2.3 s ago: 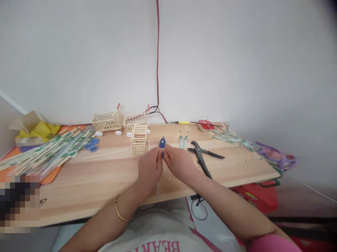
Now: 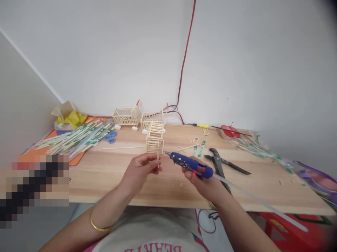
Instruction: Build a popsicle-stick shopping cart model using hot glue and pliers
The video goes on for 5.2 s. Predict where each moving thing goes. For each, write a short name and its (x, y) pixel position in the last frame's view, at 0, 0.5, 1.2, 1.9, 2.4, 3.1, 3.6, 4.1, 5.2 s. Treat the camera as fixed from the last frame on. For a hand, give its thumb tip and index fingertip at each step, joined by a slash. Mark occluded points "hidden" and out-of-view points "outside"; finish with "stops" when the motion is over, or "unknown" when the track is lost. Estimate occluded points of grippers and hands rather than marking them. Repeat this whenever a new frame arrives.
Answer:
blue hot glue gun: (192, 166) (187, 166) (187, 166) (186, 175) (187, 173) (185, 162) (181, 160) stops
short wooden stick piece: (158, 160) (158, 160) (158, 160) (153, 155) (153, 155) (151, 150) (157, 132) stops
left hand: (162, 161)/(161, 160) (161, 163)/(161, 161) (161, 163)/(161, 161) (155, 155)/(153, 157) (156, 153)/(153, 156) (153, 149)/(151, 150) (156, 133)/(155, 136) stops
right hand: (186, 170)/(186, 170) (178, 173)/(184, 173) (178, 174)/(184, 174) (177, 183)/(181, 178) (178, 180)/(182, 177) (179, 171)/(187, 166) (183, 170)/(182, 161) stops

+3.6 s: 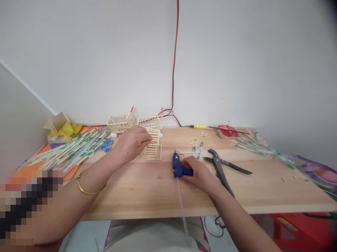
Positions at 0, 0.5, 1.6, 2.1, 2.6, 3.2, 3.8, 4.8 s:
left hand: (151, 140)/(151, 143) (152, 141)/(151, 143) (151, 142)/(151, 144) (141, 139)/(144, 140) (143, 141)/(145, 143) (143, 140)/(145, 143) (144, 140)/(146, 142) (137, 139)/(142, 136)
right hand: (183, 176)/(181, 166) (183, 176)/(182, 167) (184, 176)/(182, 166) (183, 177)/(181, 167) (181, 161)/(181, 154) (157, 149)/(157, 149) (157, 149)/(156, 151) (161, 146)/(161, 145)

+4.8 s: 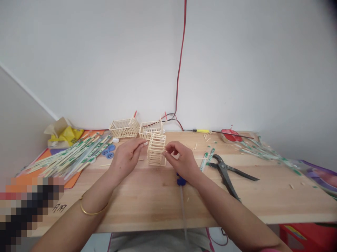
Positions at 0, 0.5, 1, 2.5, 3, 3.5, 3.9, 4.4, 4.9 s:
left hand: (142, 145)/(146, 142) (146, 147)/(146, 146) (151, 151)/(149, 151) (142, 149)/(136, 154) (80, 131)/(93, 154) (127, 137)/(125, 148) (151, 165)/(153, 146) (157, 164)/(158, 153) (152, 162)/(158, 150)
right hand: (166, 153)/(166, 151) (157, 145)/(157, 146) (157, 146)/(157, 148) (159, 152)/(160, 151) (184, 141)/(183, 144) (179, 149)/(179, 152) (165, 165)/(164, 160) (161, 164)/(158, 163) (178, 151)/(177, 144)

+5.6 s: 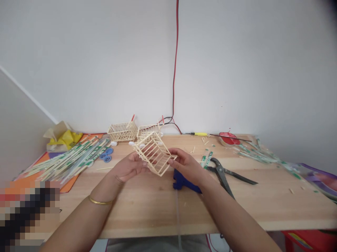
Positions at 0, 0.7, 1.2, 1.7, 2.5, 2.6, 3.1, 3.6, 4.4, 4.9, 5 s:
wooden stick basket frame without wheels: (154, 153) (154, 154) (161, 158) (156, 163) (156, 169) (157, 170) (155, 172) stops
long wooden stick: (106, 169) (106, 169) (106, 169) (106, 169) (106, 169) (106, 169) (106, 169) (117, 160) (146, 160) (149, 158) (150, 157)
left hand: (148, 165)/(153, 151) (142, 160)/(145, 149) (147, 163)/(151, 157) (144, 169)/(153, 165) (146, 177)/(151, 175) (146, 178)/(151, 177) (125, 162)/(124, 166) (119, 160)/(120, 163) (152, 159)/(152, 161) (143, 157)/(145, 159) (145, 158)/(147, 159)
right hand: (169, 161)/(165, 154) (167, 163)/(163, 156) (180, 146)/(163, 153) (169, 151)/(159, 155) (167, 156)/(162, 154) (167, 157)/(162, 156) (168, 158)/(165, 154) (171, 159)/(170, 153) (167, 159)/(162, 158) (173, 158)/(170, 157) (172, 158)/(170, 157)

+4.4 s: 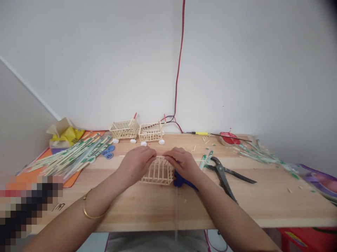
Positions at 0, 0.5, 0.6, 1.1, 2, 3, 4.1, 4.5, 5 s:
long wooden stick: (150, 156) (153, 154) (154, 153) (162, 154) (156, 156) (161, 157) stops
left hand: (154, 156)/(153, 159) (145, 154)/(146, 156) (147, 155)/(148, 156) (140, 151)/(143, 152) (143, 158)/(145, 160) stops
right hand: (168, 157)/(164, 155) (175, 156)/(171, 154) (174, 156)/(172, 155) (177, 158)/(175, 160) (173, 161)/(168, 163) (175, 165)/(172, 165) stops

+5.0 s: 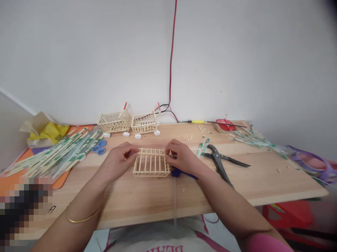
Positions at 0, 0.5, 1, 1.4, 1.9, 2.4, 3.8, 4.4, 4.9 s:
black pliers: (217, 157) (217, 157) (217, 157) (217, 157) (217, 157) (217, 157) (221, 163) (215, 172) (188, 182)
long wooden stick: (155, 154) (156, 154) (156, 155) (156, 155) (160, 155) (165, 158) (167, 180) (171, 165) (177, 170)
left hand: (137, 154)/(140, 153) (137, 152)/(139, 152) (138, 152)/(139, 153) (132, 146)/(134, 145) (160, 162)/(162, 162) (155, 160)/(156, 161) (171, 181)/(168, 184) (172, 174)/(169, 177) (176, 176)/(168, 173)
right hand: (170, 157)/(168, 158) (171, 157)/(168, 158) (170, 158)/(168, 158) (171, 156)/(169, 157) (168, 160)/(164, 163) (170, 158)/(166, 153) (218, 172)/(226, 158) (225, 197)/(212, 168) (197, 201)/(187, 174)

